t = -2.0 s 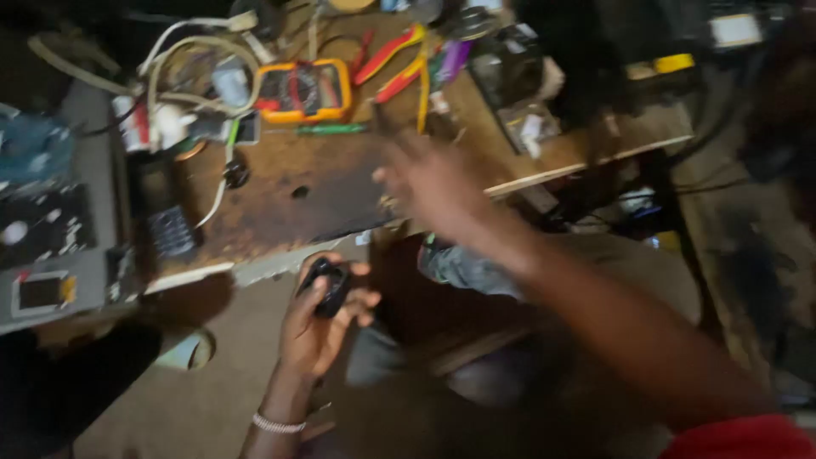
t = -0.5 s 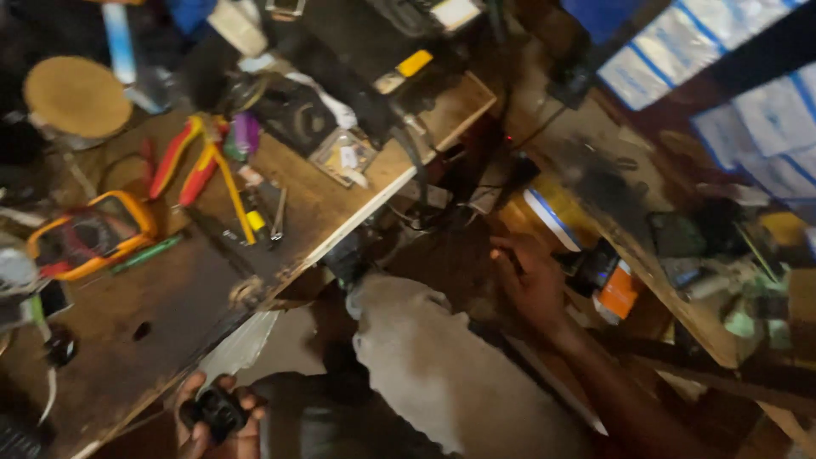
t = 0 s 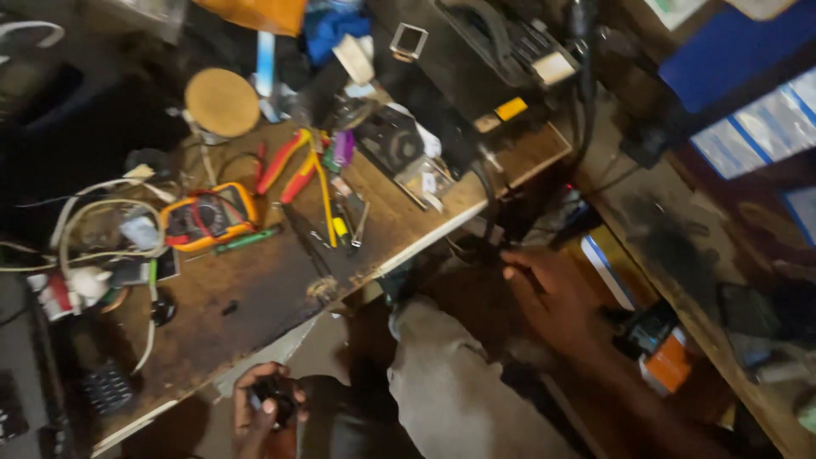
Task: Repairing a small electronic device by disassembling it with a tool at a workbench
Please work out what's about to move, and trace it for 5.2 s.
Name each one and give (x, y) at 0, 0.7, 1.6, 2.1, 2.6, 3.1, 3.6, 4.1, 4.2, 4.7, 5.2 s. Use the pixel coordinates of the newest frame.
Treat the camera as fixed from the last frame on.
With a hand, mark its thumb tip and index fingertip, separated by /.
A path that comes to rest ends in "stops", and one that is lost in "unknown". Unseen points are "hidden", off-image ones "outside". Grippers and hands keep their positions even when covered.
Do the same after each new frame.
black earbud charging case: (272, 397) (267, 403) (275, 404) (279, 404) (283, 405) (276, 405) (284, 406) (285, 408) (288, 407) (289, 409) (282, 411)
orange cardboard box with handwriting: (255, 13) hidden hidden (530, 308) (685, 321) (803, 358) outside outside outside (810, 358) (810, 358)
left hand: (269, 402)/(270, 371) (257, 398)/(268, 373) (264, 396)/(275, 373) (267, 399)/(279, 373) (269, 404)/(278, 377) (263, 398)/(275, 373) (268, 400)/(279, 376) (273, 398)/(282, 374) stops

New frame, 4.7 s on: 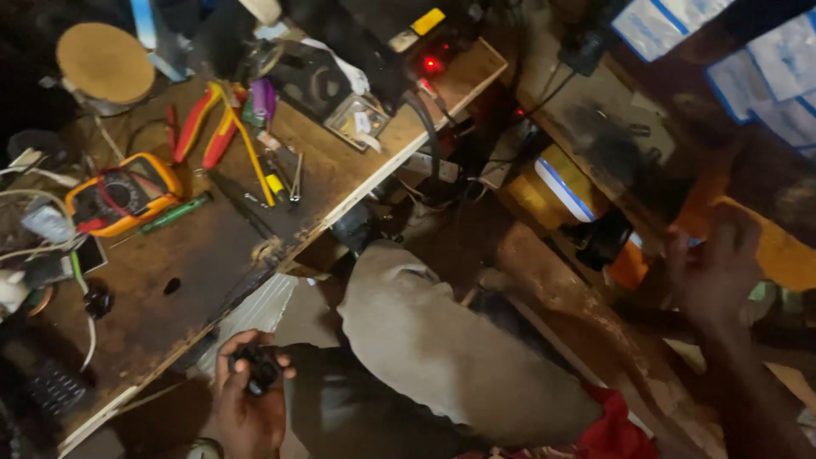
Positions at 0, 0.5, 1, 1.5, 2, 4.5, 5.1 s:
black earbud charging case: (258, 367) (250, 370) (242, 371) (212, 364) (127, 279) (100, 277) (109, 270)
left hand: (240, 365)/(251, 339) (234, 365)/(251, 337) (231, 360)/(244, 337) (200, 356)/(210, 334) (136, 260)/(115, 253) (100, 258)/(94, 252) (117, 255)/(105, 245)
right hand: (676, 231)/(710, 224) (542, 259)/(542, 240) (528, 257)/(533, 241) (497, 168)/(500, 152) outside outside outside

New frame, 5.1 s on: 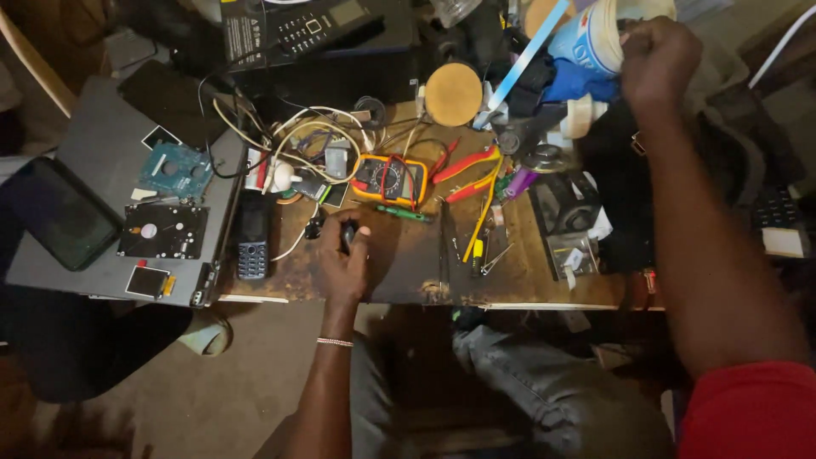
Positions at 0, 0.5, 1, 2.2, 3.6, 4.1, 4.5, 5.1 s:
black earbud charging case: (348, 235) (348, 235) (350, 236) (347, 233) (347, 234) (346, 245) (350, 320) (347, 386)
left hand: (362, 231)/(359, 216) (363, 226)/(361, 215) (362, 231)/(361, 219) (359, 228)/(359, 216) (362, 226)/(356, 215) (360, 239)/(359, 232) (363, 317)/(367, 301) (330, 381)/(351, 356)

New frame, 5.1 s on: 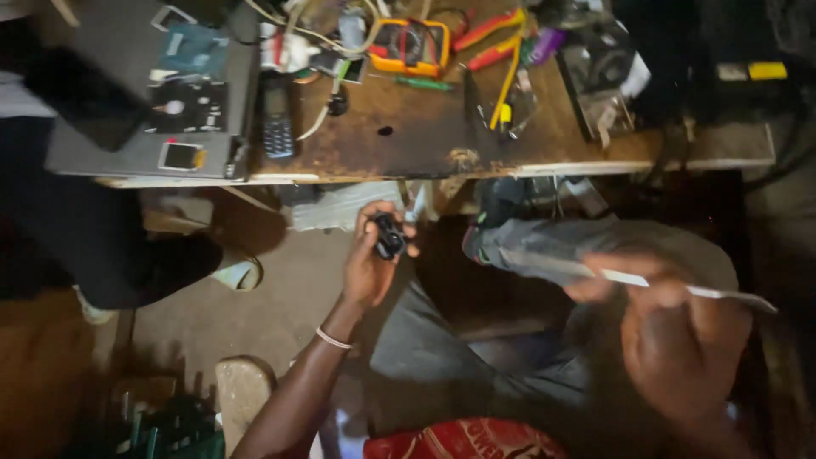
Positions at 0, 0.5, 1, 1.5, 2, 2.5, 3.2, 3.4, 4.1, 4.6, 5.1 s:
black earbud charging case: (388, 236) (392, 245) (395, 245) (396, 242) (393, 237) (391, 237) (401, 252) stops
thin metal pry tool: (644, 282) (471, 216) (454, 229) (451, 232) (453, 233) (452, 235) (442, 260) (456, 251) (463, 211) (460, 211) (469, 223)
left hand: (371, 228)/(389, 210) (370, 229)/(399, 215) (376, 235)/(396, 222) (377, 232)/(395, 220) (376, 229)/(395, 219) (373, 228)/(392, 220) (385, 243)/(398, 233) (380, 238)/(394, 232) (380, 243)/(398, 237) (383, 239)/(403, 240) (382, 240)/(403, 234)
right hand: (670, 279)/(597, 269) (455, 210)/(456, 217) (431, 228)/(437, 221) (431, 231)/(434, 219) (435, 237)/(435, 230) (434, 238)/(430, 233) (404, 238)/(400, 232) (418, 241)/(410, 244) (432, 217)/(417, 239) (439, 215)/(426, 237) (430, 227)/(416, 233)

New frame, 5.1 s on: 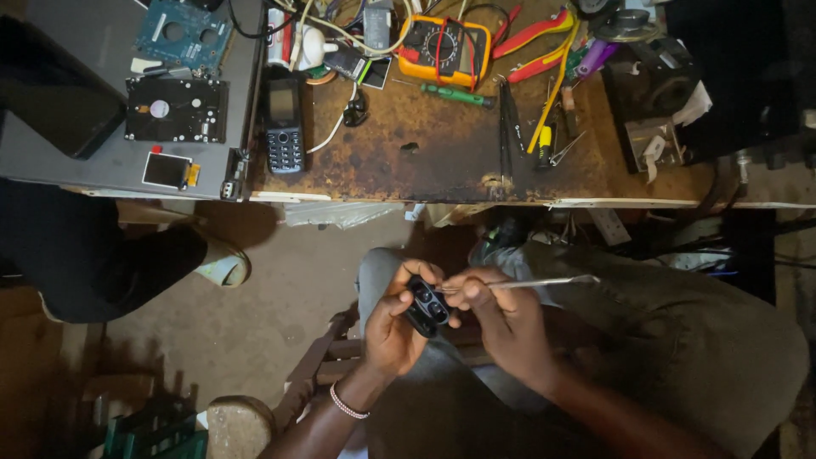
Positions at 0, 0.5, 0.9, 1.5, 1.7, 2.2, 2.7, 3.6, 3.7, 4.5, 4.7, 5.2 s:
thin metal pry tool: (516, 283) (514, 297) (504, 327) (505, 326) (500, 322) (511, 265) (466, 305) (448, 294) stops
left hand: (410, 294)/(432, 282) (411, 298)/(429, 282) (412, 299)/(425, 280) (415, 298)/(426, 280) (419, 301)/(429, 282) (415, 298)/(435, 280) (407, 291)/(422, 271) (423, 298)/(431, 274) (427, 300)/(433, 275) (404, 280)/(428, 272) (404, 277)/(431, 268) (416, 280)/(432, 269)
right hand: (471, 287)/(448, 285) (466, 292)/(449, 285) (459, 307)/(443, 295) (457, 304)/(445, 297) (451, 305)/(442, 293) (474, 269)/(453, 280) (438, 306)/(436, 282) (447, 299)/(450, 294) (449, 299)/(456, 299) (450, 303)/(455, 306) (450, 303)/(455, 302) (444, 302)/(445, 297)

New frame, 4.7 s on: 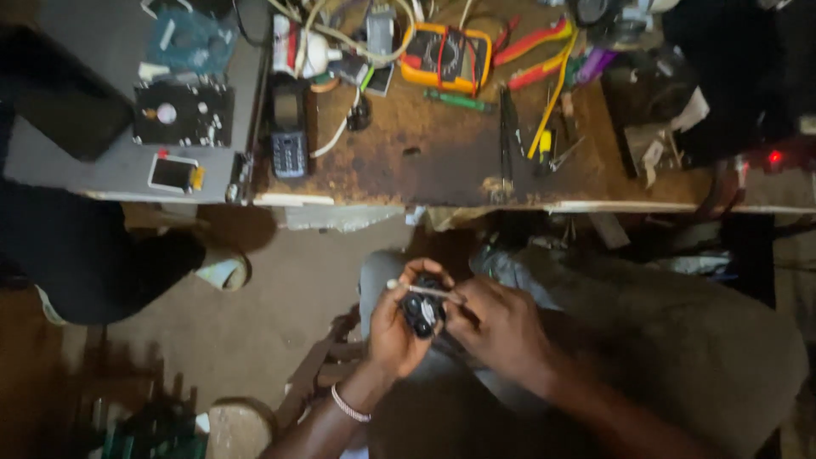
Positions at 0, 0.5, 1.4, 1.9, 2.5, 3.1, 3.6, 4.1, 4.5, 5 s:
black earbud charging case: (425, 307) (423, 307) (423, 311) (418, 306) (414, 306) (409, 300) (419, 304) (446, 273) (428, 268) (417, 262)
thin metal pry tool: (455, 298) (453, 296) (476, 253) (481, 268) (577, 125) (521, 59) (507, 38) stops
left hand: (407, 280)/(434, 271) (419, 283)/(435, 272) (415, 280)/(434, 279) (407, 277)/(427, 274) (404, 276)/(425, 273) (395, 269)/(417, 268) (407, 275)/(427, 274) (433, 244)/(454, 245) (417, 241)/(435, 238) (402, 234)/(426, 227)
right hand: (453, 306)/(459, 305) (447, 305)/(448, 300) (486, 273)/(472, 248) (500, 295)/(481, 263) (605, 162)/(592, 122) (565, 35)/(563, 8) unknown

